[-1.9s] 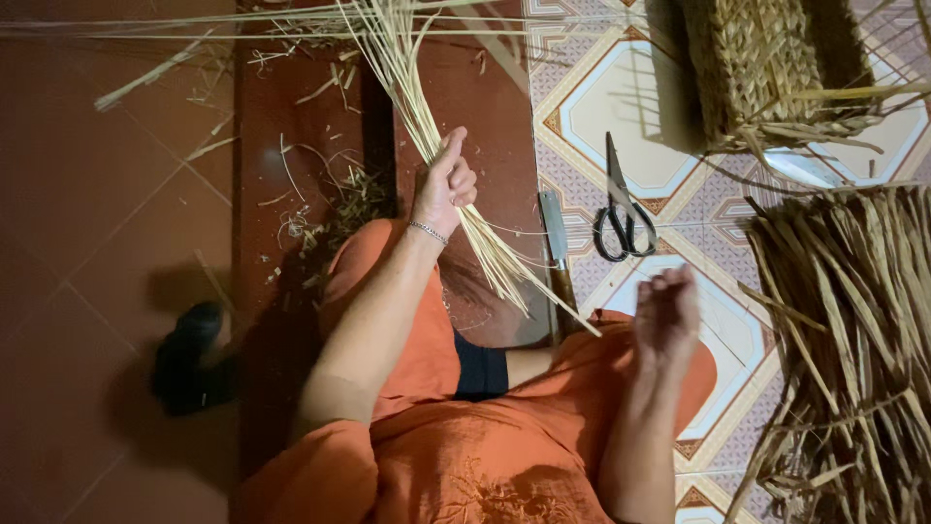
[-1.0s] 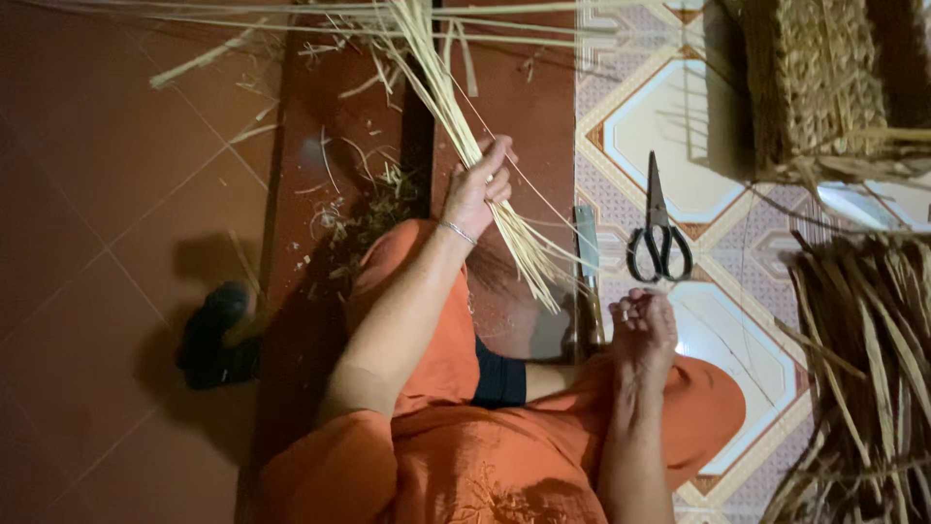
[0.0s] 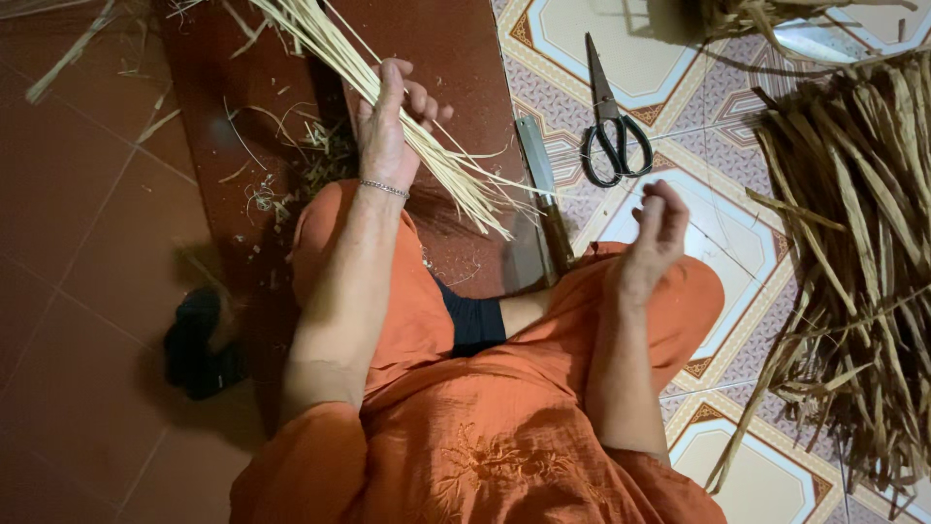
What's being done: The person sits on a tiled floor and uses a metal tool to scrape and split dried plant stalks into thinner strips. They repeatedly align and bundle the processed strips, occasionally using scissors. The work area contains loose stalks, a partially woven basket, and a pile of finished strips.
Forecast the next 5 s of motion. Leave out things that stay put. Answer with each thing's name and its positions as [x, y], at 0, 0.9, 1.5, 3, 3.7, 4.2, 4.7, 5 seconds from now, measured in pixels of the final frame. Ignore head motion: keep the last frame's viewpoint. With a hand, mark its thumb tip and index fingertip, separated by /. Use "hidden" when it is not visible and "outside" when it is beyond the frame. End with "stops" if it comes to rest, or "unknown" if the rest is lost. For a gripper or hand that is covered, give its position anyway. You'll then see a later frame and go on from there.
bundle of pale split plant strips: [372, 90] [366, 73] [369, 77] [395, 165] [289, 141] [40, 103] [309, 35] [132, 41]
knife with a wooden handle: [544, 196] [544, 196] [544, 196] [544, 196] [532, 177] [596, 116] [585, 124] [585, 134]
left hand: [385, 68]/[406, 72] [386, 67]/[407, 68] [385, 69]/[412, 72] [417, 155]/[437, 163] [330, 131]/[367, 135] [31, 68]/[67, 49] [366, 13]/[378, 16] outside
right hand: [655, 199]/[654, 185] [507, 210]/[512, 195] [495, 193]/[498, 186] [552, 156]/[560, 143] [536, 223]/[570, 175] [580, 159]/[621, 132] [572, 174]/[612, 138] [576, 175]/[610, 147]

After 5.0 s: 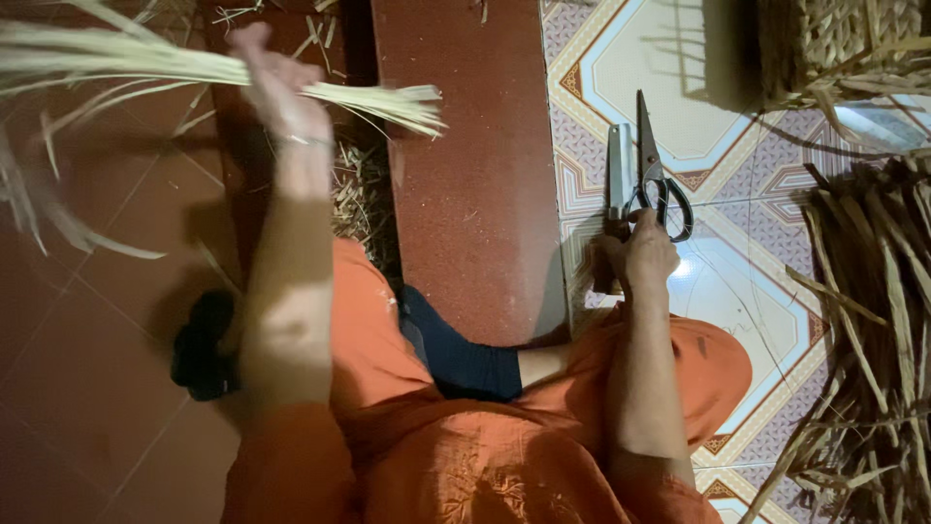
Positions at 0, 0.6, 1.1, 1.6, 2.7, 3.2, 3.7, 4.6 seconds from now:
bundle of pale split plant strips: [204, 67] [442, 94] [425, 106] [420, 108] [419, 119] [417, 131] [415, 134] [413, 121]
left hand: [241, 31]/[265, 23] [491, 117]/[551, 102] [470, 108]/[530, 95] [466, 107]/[524, 92] [456, 107]/[485, 90] [401, 101]/[469, 76] [431, 106]/[493, 94] [430, 109]/[484, 95]
right hand: [600, 241]/[637, 219] [518, 106]/[545, 62] [504, 110]/[529, 76] [489, 120]/[495, 84] [485, 141]/[509, 83] [424, 149]/[449, 94] [451, 139]/[464, 102] [463, 138]/[472, 102]

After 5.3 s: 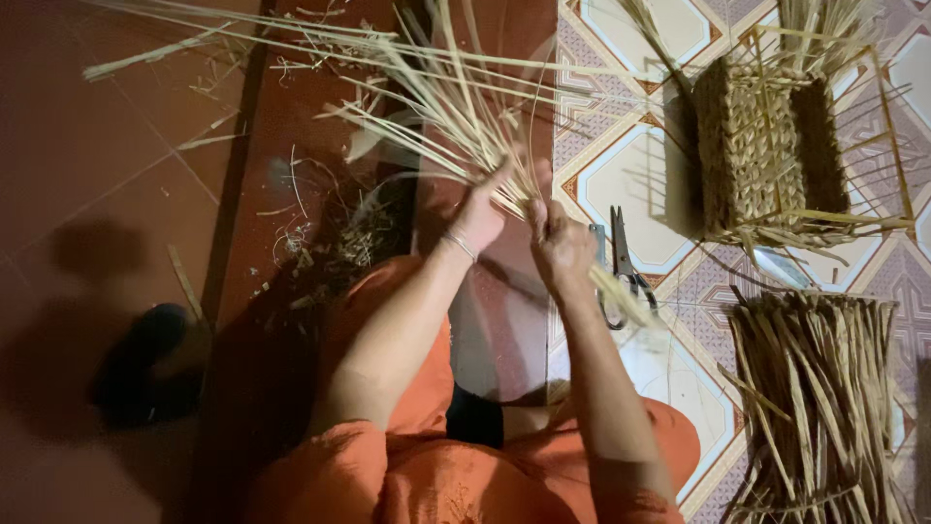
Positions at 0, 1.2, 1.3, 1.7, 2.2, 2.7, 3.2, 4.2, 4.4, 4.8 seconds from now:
bundle of pale split plant strips: [502, 175] [533, 212] [545, 218] [523, 224] [520, 208] [523, 213] [490, 199] [457, 155] [438, 159] [436, 196]
left hand: [506, 163]/[523, 144] [488, 161]/[523, 149] [484, 160]/[521, 146] [466, 141]/[503, 133] [465, 151]/[503, 136] [487, 159]/[517, 144] [455, 129]/[486, 142] [320, 108]/[352, 112] [305, 115]/[339, 120] [413, 141]/[434, 154]
right hand: [529, 205]/[542, 218] [503, 188]/[524, 148] [484, 172]/[517, 128] [465, 191]/[494, 151] [468, 178]/[482, 143] [493, 170]/[501, 140] [538, 212]/[550, 179] [742, 405]/[732, 409] [825, 423]/[818, 431] [841, 196]/[844, 206]

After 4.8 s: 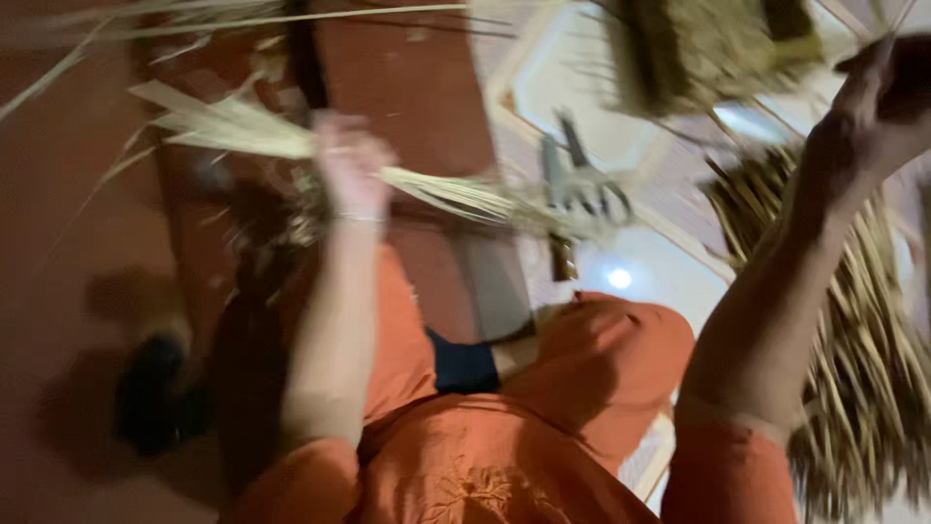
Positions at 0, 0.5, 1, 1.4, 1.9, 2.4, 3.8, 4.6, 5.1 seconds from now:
bundle of pale split plant strips: [371, 172] [487, 193] [486, 166] [498, 176] [506, 194] [492, 198] [490, 176] [420, 139] [389, 123]
left hand: [327, 118]/[356, 127] [442, 132]/[464, 149] [436, 103]/[481, 83] [407, 98]/[438, 109] [408, 120]/[437, 88] [392, 122]/[430, 94] [382, 115]/[405, 129] [423, 114]/[451, 132] [430, 116]/[469, 132]
right hand: [810, 58]/[816, 68] [302, 48]/[286, 16] [469, 167]/[470, 137] [473, 167]/[482, 152] [426, 145]/[446, 96] [404, 138]/[403, 113] [465, 143]/[483, 99] [462, 200]/[472, 168] [461, 175]/[474, 141]

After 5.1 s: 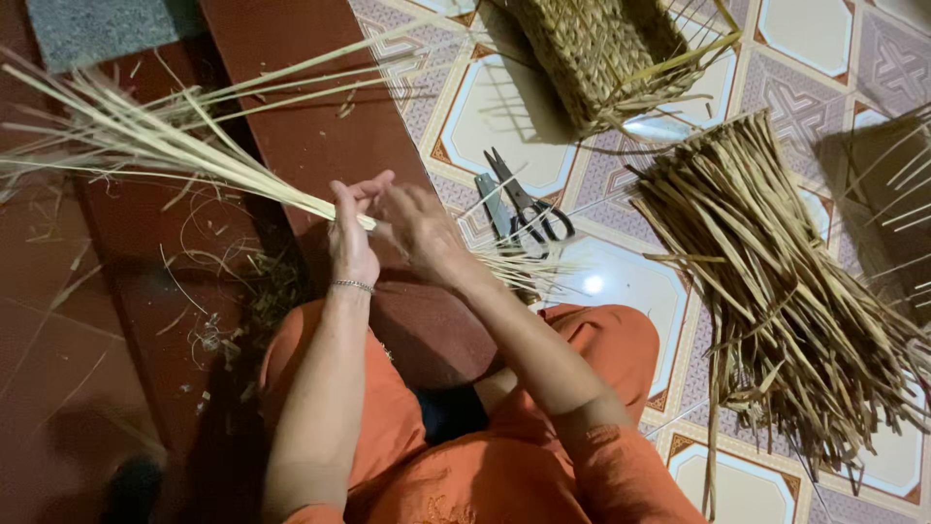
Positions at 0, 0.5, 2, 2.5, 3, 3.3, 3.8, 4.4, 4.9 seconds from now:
bundle of pale split plant strips: [298, 199] [327, 192] [313, 200] [279, 218] [283, 219] [281, 224] [276, 224] [322, 211] [312, 213]
left hand: [336, 183]/[379, 185] [337, 195]/[384, 165] [328, 203]/[372, 172] [298, 209]/[355, 174] [299, 203]/[355, 177] [291, 199]/[354, 170] [274, 191]/[318, 200] [333, 171]/[363, 190] [340, 184]/[378, 156]
right hand: [380, 229]/[385, 194] [362, 188]/[380, 148] [339, 213]/[350, 163] [329, 221]/[332, 186] [330, 208]/[338, 174] [315, 238]/[322, 193] [347, 245]/[368, 163] [381, 233]/[390, 213] [347, 197]/[365, 149]

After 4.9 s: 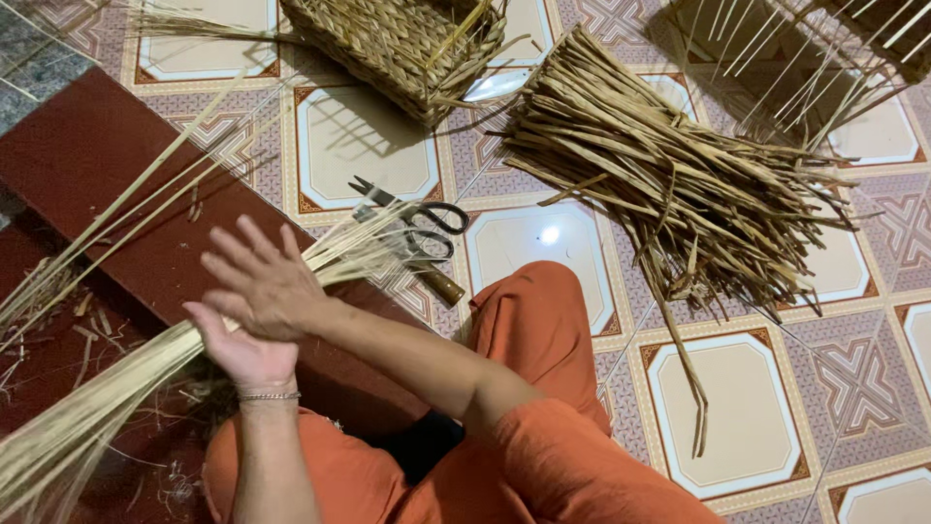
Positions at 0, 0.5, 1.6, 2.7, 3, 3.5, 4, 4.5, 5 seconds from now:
bundle of pale split plant strips: [182, 344] [188, 329] [184, 355] [183, 309] [154, 313] [137, 337] [132, 351] [150, 348] [117, 352]
knife with a wooden handle: [410, 258] [410, 258] [410, 258] [410, 258] [410, 258] [384, 292] [404, 234] [413, 249] [413, 249]
left hand: [185, 307]/[222, 255] [161, 323]/[197, 280] [159, 322]/[213, 288] [203, 287]/[238, 285] [185, 293]/[223, 300] [170, 307]/[192, 297] [157, 320]/[194, 305] [233, 309]/[268, 278] [266, 308]/[302, 272]
right hand: [210, 310]/[208, 255] [197, 313]/[197, 274] [216, 330]/[207, 257] [271, 317]/[283, 312] [322, 305]/[323, 303] [423, 291]/[399, 268] [419, 253]/[423, 228] [355, 267]/[351, 234] [297, 314]/[281, 279]

